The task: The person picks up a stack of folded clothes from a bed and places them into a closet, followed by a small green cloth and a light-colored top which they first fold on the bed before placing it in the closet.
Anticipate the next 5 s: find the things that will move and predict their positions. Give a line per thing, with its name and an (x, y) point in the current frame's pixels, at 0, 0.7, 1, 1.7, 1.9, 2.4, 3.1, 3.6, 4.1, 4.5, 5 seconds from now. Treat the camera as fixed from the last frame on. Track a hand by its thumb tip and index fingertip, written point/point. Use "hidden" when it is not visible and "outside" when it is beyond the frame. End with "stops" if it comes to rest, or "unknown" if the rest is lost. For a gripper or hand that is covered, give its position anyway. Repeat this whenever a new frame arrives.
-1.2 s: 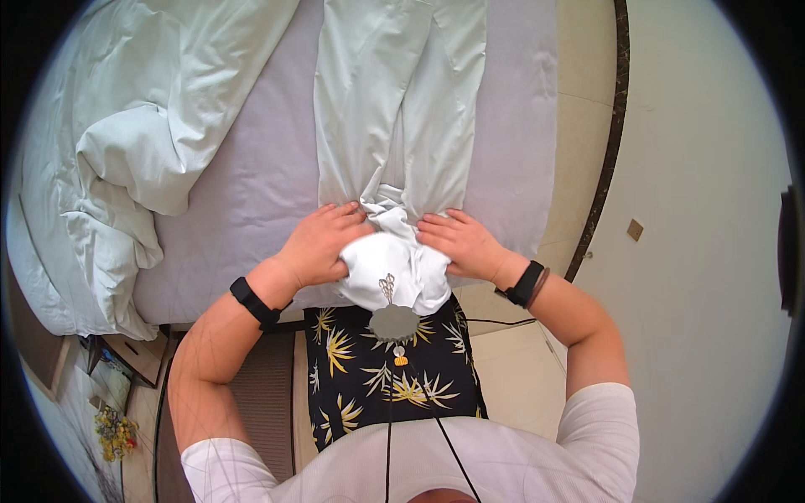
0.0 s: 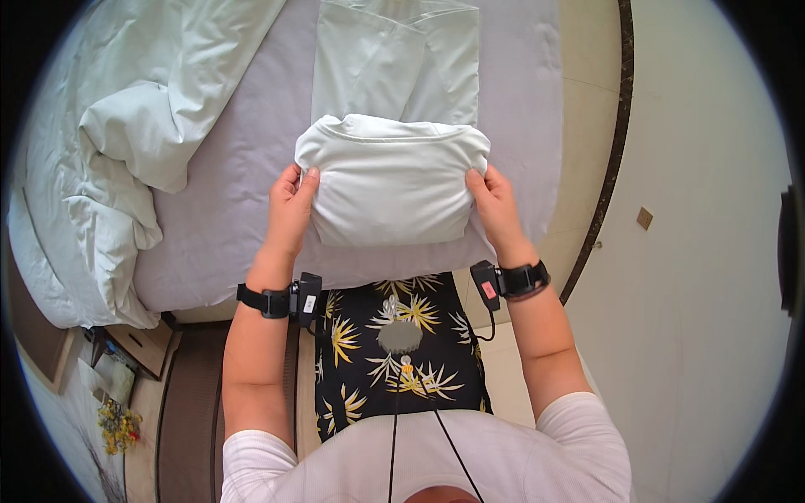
white long-sleeved top: (394, 145) (396, 130) (397, 125) (392, 190) (393, 187) (388, 213) (385, 192) (382, 211) stops
left hand: (320, 170)/(322, 165) (315, 110)/(293, 95) (344, 32)/(329, 21) (344, 249)/(347, 233) (339, 236)/(350, 219) (330, 188)/(330, 161) (381, 193)/(377, 156) (352, 267)/(349, 233) (296, 292)/(286, 279) (314, 359)/(300, 346) (272, 384)/(262, 375)
right hand: (471, 171)/(458, 170) (489, 105)/(494, 107) (464, 39)/(463, 40) (433, 254)/(430, 225) (435, 233)/(422, 210) (452, 192)/(445, 185) (389, 199)/(382, 166) (446, 306)/(454, 282) (503, 303)/(503, 293) (548, 289)/(545, 284) (480, 246)/(484, 224)

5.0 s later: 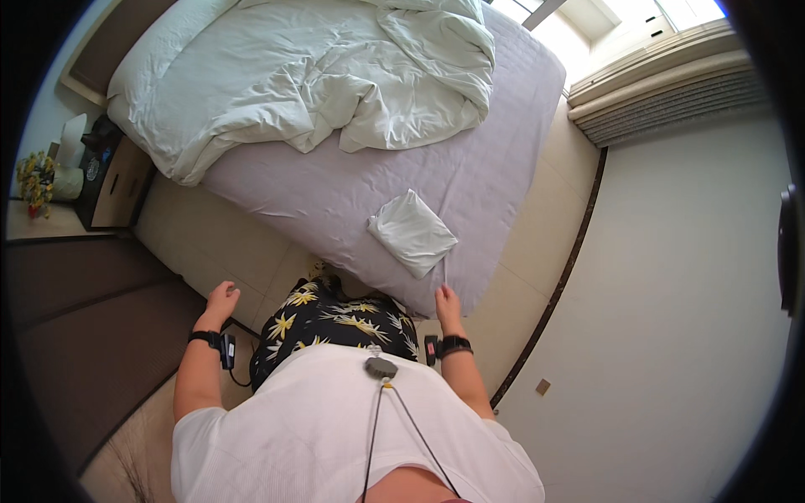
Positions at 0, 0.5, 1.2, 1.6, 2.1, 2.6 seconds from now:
white long-sleeved top: (413, 234) (405, 236) (395, 236) (404, 234) (281, 231) (143, 224)
left hand: (237, 292)/(231, 284) (263, 348)/(256, 346) (282, 342)/(273, 336) (321, 304)/(315, 291) (287, 270)/(286, 255) (137, 244)/(165, 227)
right hand: (438, 290)/(442, 285) (425, 243)/(442, 225) (412, 240)/(411, 233) (414, 257)/(414, 244) (324, 256)/(321, 238) (168, 210)/(175, 204)

